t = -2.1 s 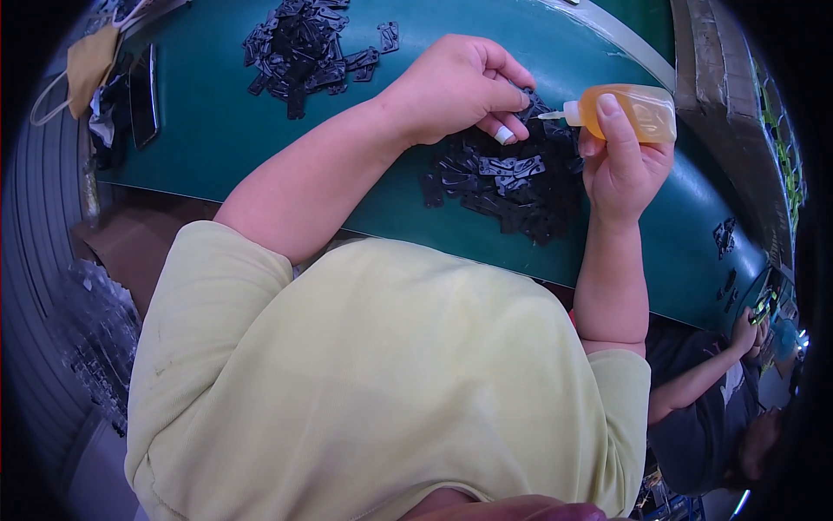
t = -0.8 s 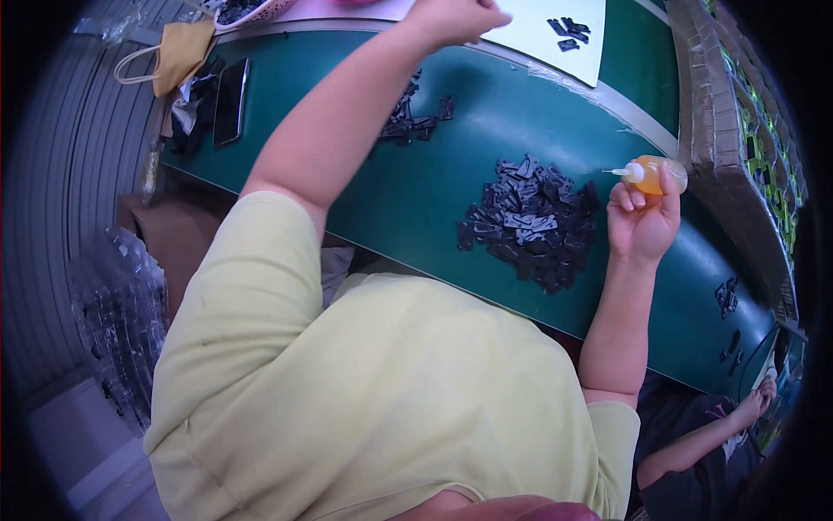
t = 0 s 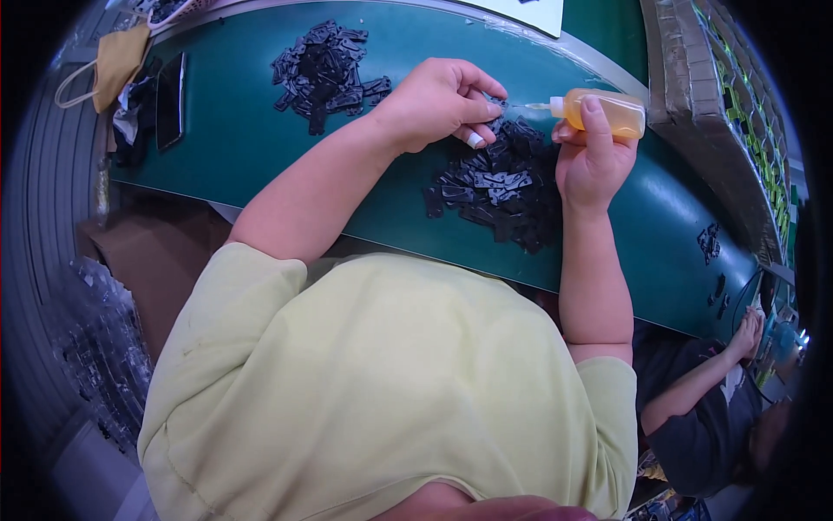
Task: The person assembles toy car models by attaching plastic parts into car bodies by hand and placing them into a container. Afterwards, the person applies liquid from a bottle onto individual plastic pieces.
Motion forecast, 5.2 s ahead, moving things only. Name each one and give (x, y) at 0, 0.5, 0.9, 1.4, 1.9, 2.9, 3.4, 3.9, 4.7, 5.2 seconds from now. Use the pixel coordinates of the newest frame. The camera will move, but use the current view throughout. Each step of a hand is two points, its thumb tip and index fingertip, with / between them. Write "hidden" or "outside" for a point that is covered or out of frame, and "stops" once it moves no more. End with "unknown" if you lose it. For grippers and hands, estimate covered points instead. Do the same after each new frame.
squeeze bottle of amber liquid: (603, 113) (587, 112) (584, 110) (582, 117) (574, 115) (571, 112) (631, 119) (615, 118) (620, 109) (617, 116)
small black plastic piece: (496, 109) (494, 115) (494, 116) (494, 118) (493, 117) (492, 116) (492, 104) (450, 10) outside outside
left hand: (501, 109)/(500, 99) (499, 114)/(497, 103) (500, 114)/(499, 104) (497, 106)/(496, 102) (496, 107)/(497, 102) (495, 104)/(495, 99) (487, 101)/(494, 91) (442, 14)/(442, 1) (478, 78)/(471, 65) (496, 125)/(490, 116)
right hand: (592, 102)/(594, 97) (569, 100)/(583, 94) (564, 98)/(574, 93) (565, 108)/(577, 101) (556, 107)/(568, 100) (553, 104)/(563, 96) (642, 110)/(628, 102) (621, 106)/(609, 104) (622, 97)/(613, 95) (623, 105)/(612, 104)

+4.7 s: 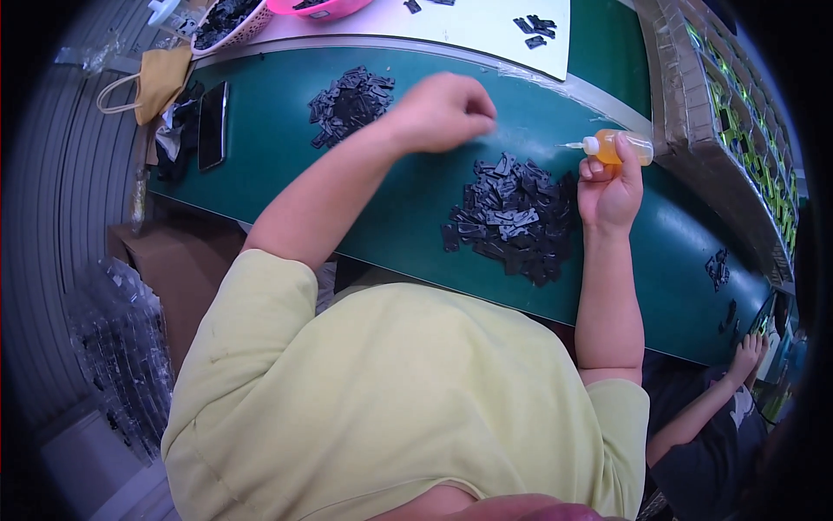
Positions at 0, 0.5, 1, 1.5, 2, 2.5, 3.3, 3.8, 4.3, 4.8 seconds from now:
squeeze bottle of amber liquid: (621, 148) (619, 155) (614, 156) (619, 151) (621, 159) (612, 161) (612, 166) (606, 167) (642, 166) (633, 163)
small black plastic piece: hidden hidden (528, 164) (527, 146) (532, 155) (534, 160) (533, 160) (533, 161) (539, 139) hidden
left hand: (492, 126)/(486, 113) (509, 169)/(503, 161) (535, 144)/(525, 147) (535, 128)/(523, 133) (535, 160)/(537, 147) (534, 165)/(535, 152) (533, 157)/(535, 148) (533, 158)/(534, 149) (536, 132)/(537, 122) (499, 31)/(492, 31)
right hand: (622, 136)/(615, 135) (623, 145)/(614, 144) (617, 147)/(611, 145) (627, 141)/(614, 139) (611, 151)/(615, 144) (598, 150)/(605, 144) (600, 158)/(603, 152) (591, 160)/(602, 152) (643, 159)/(633, 155) (631, 153)/(629, 151)

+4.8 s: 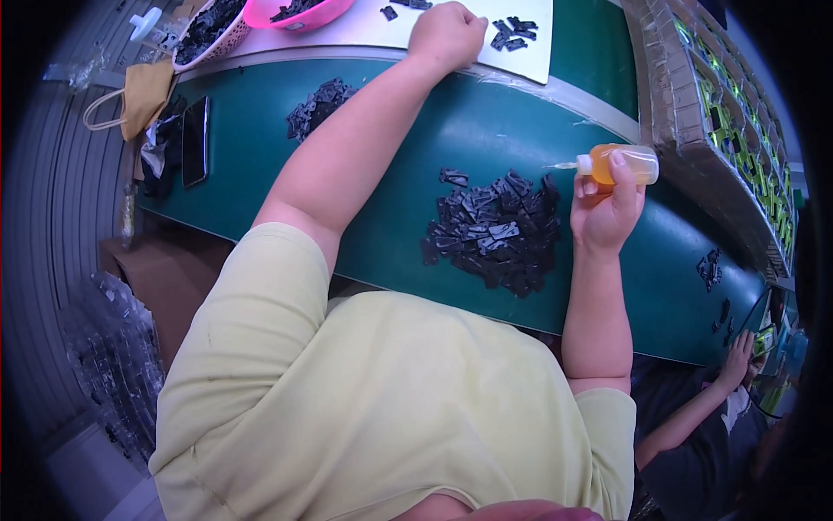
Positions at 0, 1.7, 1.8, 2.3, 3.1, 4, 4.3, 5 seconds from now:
squeeze bottle of amber liquid: (621, 165) (610, 162) (610, 160) (594, 165) (576, 161) (569, 169) (575, 159) (608, 162)
small black plastic piece: hidden (377, 143) (378, 142) (493, 166) hidden (499, 175) (496, 170) hidden
left hand: (480, 31)/(473, 31) (377, 142)/(365, 129) (379, 141)/(366, 129) (492, 165)/(497, 153) unknown
right hand: (618, 155)/(617, 152) (611, 152)/(606, 148) (611, 152)/(606, 148) (583, 154)/(588, 148) (556, 153)/(572, 145) (547, 166)/(564, 152) (556, 154)/(569, 144) (605, 153)/(603, 147)

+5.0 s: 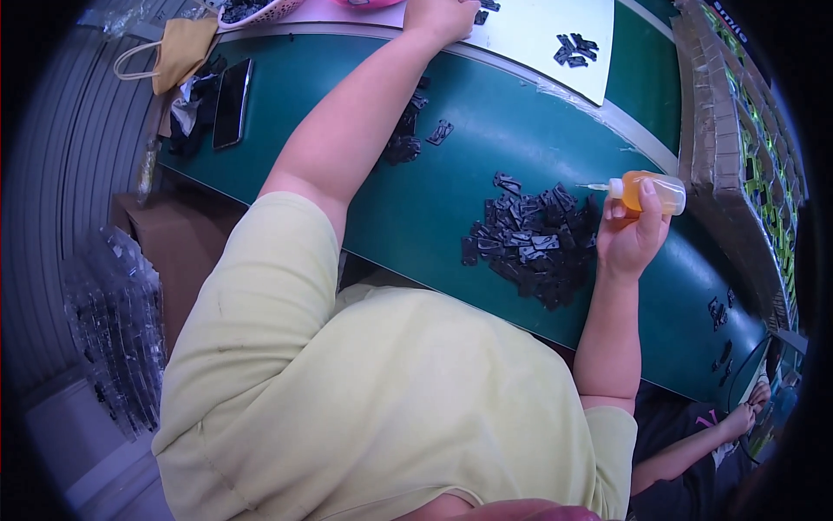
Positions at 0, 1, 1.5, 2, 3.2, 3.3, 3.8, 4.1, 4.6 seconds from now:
squeeze bottle of amber liquid: (649, 194) (621, 197) (617, 194) (625, 199) (648, 205) (645, 206) (645, 195) (644, 198) (634, 197)
small black plastic piece: (440, 132) (537, 196) (535, 197) (535, 196) (529, 154) (498, 63) hidden hidden hidden
small black plastic piece: (506, 182) (506, 182) (506, 182) (506, 182) (506, 182) (506, 182) (517, 191) (541, 181) (557, 185)
left hand: (468, 10)/(465, 14) (536, 192)/(536, 183) (537, 194)/(536, 185) (537, 187)/(536, 182) (527, 148)/(530, 142) (497, 69)/(497, 59) (510, 170)/(516, 152) (526, 178)/(532, 164) (548, 176)/(551, 156)
right hand: (649, 185)/(647, 179) (602, 187)/(615, 181) (595, 184)/(612, 178) (607, 187)/(619, 183) (643, 193)/(642, 183) (642, 196)/(643, 189) (640, 185)/(639, 181) (637, 188)/(639, 182) (622, 186)/(627, 181)

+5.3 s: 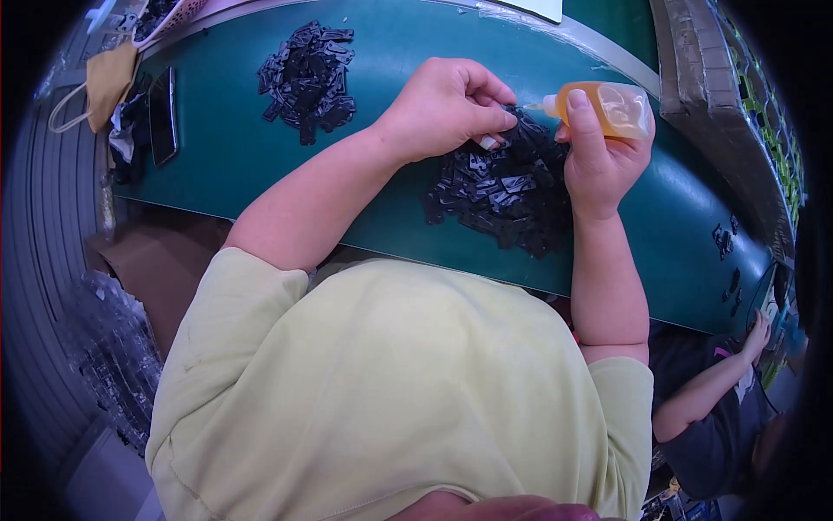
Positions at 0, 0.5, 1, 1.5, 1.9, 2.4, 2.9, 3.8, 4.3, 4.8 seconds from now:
squeeze bottle of amber liquid: (601, 109) (609, 116) (600, 114) (647, 120) (643, 113) (630, 110) (633, 114) (625, 117) (616, 113) (624, 119)
small black plastic piece: (510, 116) (510, 114) (508, 115) (500, 68) hidden hidden hidden hidden hidden hidden
small black plastic piece: hidden hidden hidden hidden hidden (473, 133) (503, 85) (521, 110) stops
left hand: (513, 118)/(509, 103) (511, 111)/(506, 97) (512, 110)/(505, 97) (502, 62)/(496, 52) outside (459, 135)/(467, 115) (508, 87)/(512, 72) (519, 106)/(526, 98) (520, 113)/(523, 101) (517, 109)/(519, 98)
right hand: (575, 99)/(595, 93) (591, 107)/(599, 98) (573, 109)/(592, 93) (638, 104)/(637, 101) (633, 99)/(633, 96) (619, 98)/(620, 92) (622, 101)/(624, 97) (604, 103)/(615, 98) (594, 100)/(610, 92) (607, 107)/(614, 101)

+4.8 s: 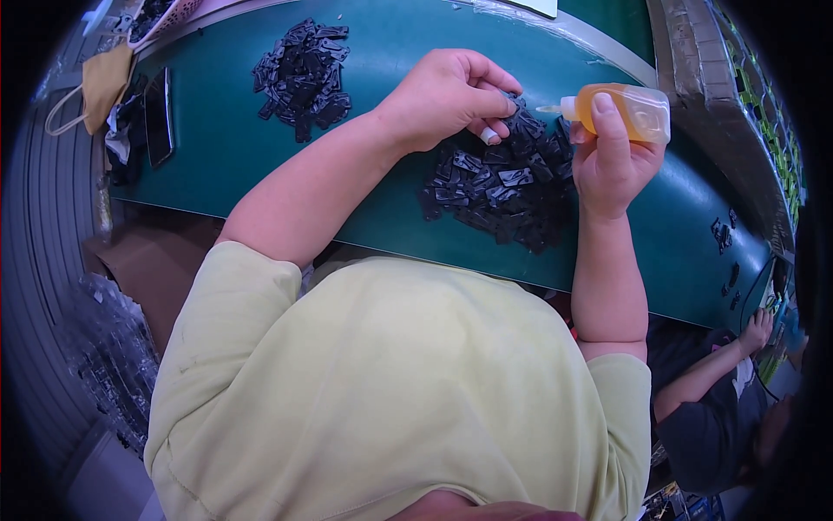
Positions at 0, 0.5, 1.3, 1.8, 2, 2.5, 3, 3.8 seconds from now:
squeeze bottle of amber liquid: (621, 112) (603, 111) (629, 109) (627, 108) (619, 105) (612, 107) (605, 107) (594, 108)
small black plastic piece: (515, 107) (515, 110) outside hidden hidden hidden hidden hidden
small black plastic piece: hidden hidden hidden hidden (344, 25) (501, 109) stops
left hand: (514, 104)/(515, 93) (512, 104)/(514, 93) outside (349, 33)/(342, 16) (341, 28)/(336, 15) (499, 107)/(499, 95) (501, 112)/(499, 99) (503, 104)/(501, 99)
right hand: (604, 100)/(611, 95) (580, 107)/(597, 92) (622, 95)/(624, 92) (618, 94)/(619, 89) (610, 93)/(614, 89) (593, 90)/(601, 89) unknown

